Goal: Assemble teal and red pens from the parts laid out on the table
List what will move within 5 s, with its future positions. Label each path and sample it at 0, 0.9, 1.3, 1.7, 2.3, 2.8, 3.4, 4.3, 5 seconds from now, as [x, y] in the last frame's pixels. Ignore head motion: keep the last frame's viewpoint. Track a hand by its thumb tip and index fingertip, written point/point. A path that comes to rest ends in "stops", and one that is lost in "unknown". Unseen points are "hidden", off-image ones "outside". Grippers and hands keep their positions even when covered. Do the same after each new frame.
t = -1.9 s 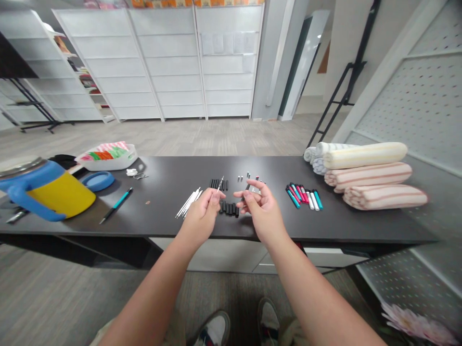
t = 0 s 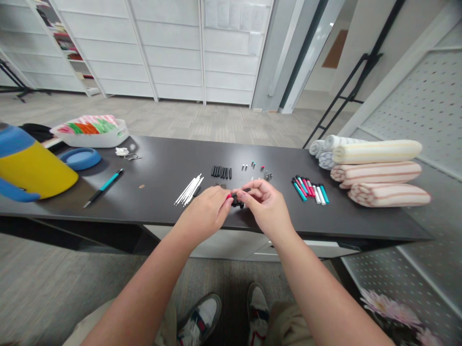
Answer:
right hand: [238, 193]/[243, 191] [237, 195]/[238, 195] [236, 194]/[239, 201] [237, 195]/[240, 209] [237, 200]/[237, 200] [239, 199]/[237, 200] [239, 199]/[237, 200] [237, 201]/[235, 202] [236, 201]/[238, 193]

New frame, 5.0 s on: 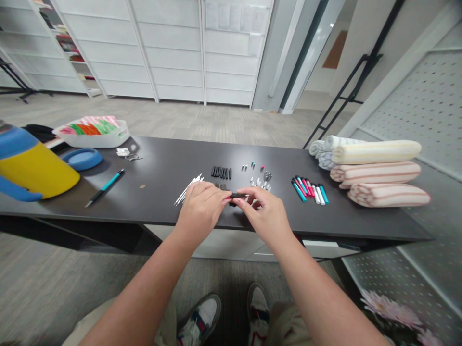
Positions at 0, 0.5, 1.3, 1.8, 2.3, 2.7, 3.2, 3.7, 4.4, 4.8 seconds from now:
red pen barrel with refill: [227, 197] [213, 190] [223, 193] [226, 195] [227, 196] [229, 197] [225, 195] [224, 198] [227, 197] [228, 199]
black pen front tube: [238, 195] [223, 181] [236, 189] [239, 192] [240, 192] [240, 194] [235, 191] [235, 192] [237, 194] [238, 196]
black rubber pen grip: hidden [245, 200] [256, 185] [252, 190] [252, 190] [249, 193] [246, 187] [246, 189] [245, 193] [247, 195]
left hand: [226, 199]/[230, 195] [218, 191]/[221, 183] [225, 196]/[231, 189] [227, 200]/[234, 192] [229, 201]/[234, 192] [230, 204]/[234, 195] [228, 200]/[231, 192] [228, 201]/[230, 195] [228, 202]/[233, 196] [230, 204]/[232, 198]
right hand: [236, 201]/[238, 193] [239, 206]/[243, 198] [260, 187]/[258, 184] [252, 191]/[249, 188] [252, 191]/[249, 188] [246, 195]/[243, 193] [259, 186]/[262, 183] [255, 188]/[261, 182] [252, 191]/[258, 182] [244, 197]/[246, 187]

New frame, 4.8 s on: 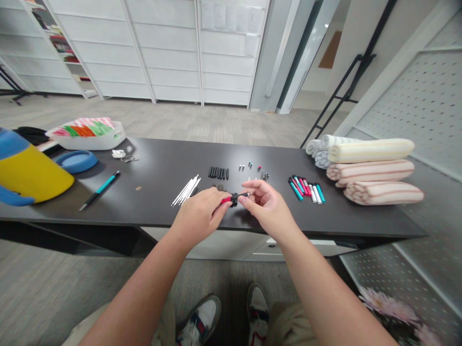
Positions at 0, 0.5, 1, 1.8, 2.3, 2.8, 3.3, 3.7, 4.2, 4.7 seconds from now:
black rubber pen grip: [243, 195] [256, 183] [248, 189] [252, 186] [246, 188] [243, 191] stops
right hand: [240, 198]/[243, 187] [260, 183]/[256, 181] [249, 190]/[253, 194] [260, 183]/[261, 183] [254, 187]/[256, 188] [249, 190]/[252, 190] [254, 187]/[257, 185] [251, 189]/[261, 189] [249, 192]/[257, 189] [249, 192]/[259, 189]

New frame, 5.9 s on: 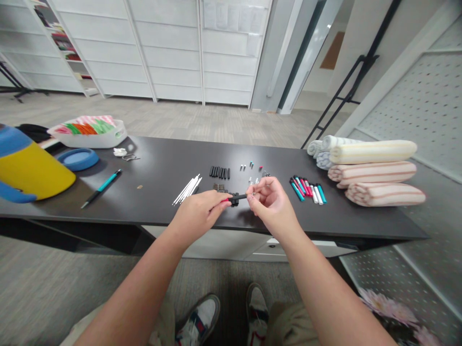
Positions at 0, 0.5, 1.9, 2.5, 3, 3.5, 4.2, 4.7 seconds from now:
red pen barrel with refill: [224, 201] [225, 201] [227, 200] [228, 201] [229, 202] [229, 202] [200, 188] [198, 185]
black rubber pen grip: [242, 196] [240, 197] [242, 196] [246, 197] [247, 199] [247, 199] [220, 202] [214, 203]
left hand: [227, 204]/[231, 199] [228, 205]/[231, 201] [227, 203]/[231, 203] [228, 204]/[231, 206] [228, 205]/[230, 208] [229, 206]/[231, 208] [205, 184]/[200, 185] [200, 177]/[199, 183]
right hand: [247, 196]/[258, 190] [246, 197]/[258, 188] [247, 198]/[257, 187] [243, 200]/[253, 190] [241, 201]/[252, 193] [240, 202]/[252, 192] [283, 176]/[275, 177] [278, 186]/[271, 176]

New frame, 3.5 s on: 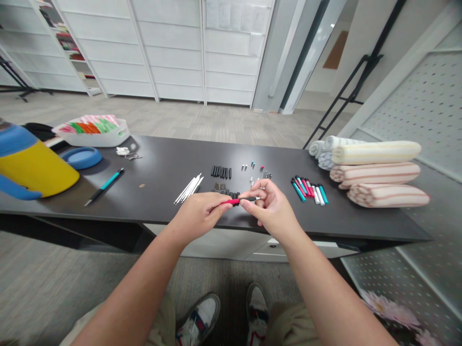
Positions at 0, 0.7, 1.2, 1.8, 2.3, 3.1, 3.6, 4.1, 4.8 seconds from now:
red pen barrel with refill: [230, 202] [203, 187] [201, 184] [201, 183] [202, 182] [209, 184] stops
black rubber pen grip: [248, 199] [224, 201] [217, 202] [216, 201] [220, 193] [230, 191] [227, 192] [226, 193] [225, 197]
silver pen tip cone: hidden hidden hidden [273, 185] [266, 180] [238, 194] [234, 196] [233, 197] [232, 202]
left hand: [230, 205]/[232, 208] [206, 183]/[202, 184] [202, 176]/[201, 182] [199, 174]/[200, 181] [196, 172]/[198, 177] [207, 180]/[206, 181] stops
right hand: [241, 202]/[253, 192] [284, 176]/[276, 177] [279, 186]/[272, 176] [276, 185]/[275, 185] [267, 182]/[266, 181] [235, 198]/[236, 196] [231, 203]/[230, 207] [232, 202]/[232, 204] [234, 202]/[230, 215]

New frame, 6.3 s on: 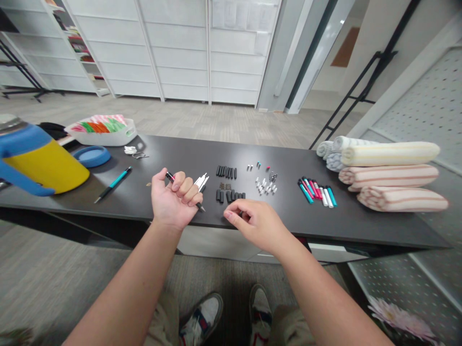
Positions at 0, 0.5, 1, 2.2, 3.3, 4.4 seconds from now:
red pen barrel with refill: [180, 186] [178, 184] [148, 169] [118, 176] stops
black rubber pen grip: [199, 205] [198, 203] hidden [100, 190] stops
silver pen tip cone: [204, 210] [204, 209] hidden [92, 196] stops
white pen refill: hidden hidden hidden [188, 185] [241, 191] [248, 201]
left hand: [168, 165]/[173, 192] [166, 165]/[176, 188] [154, 172]/[156, 169] [183, 189]/[181, 193] [230, 202]/[233, 202] [222, 180]/[220, 178]
right hand: [226, 214]/[228, 220] [226, 214]/[228, 220] [227, 215]/[228, 221] [229, 214]/[229, 221] [236, 210]/[229, 190] [245, 195]/[240, 190]

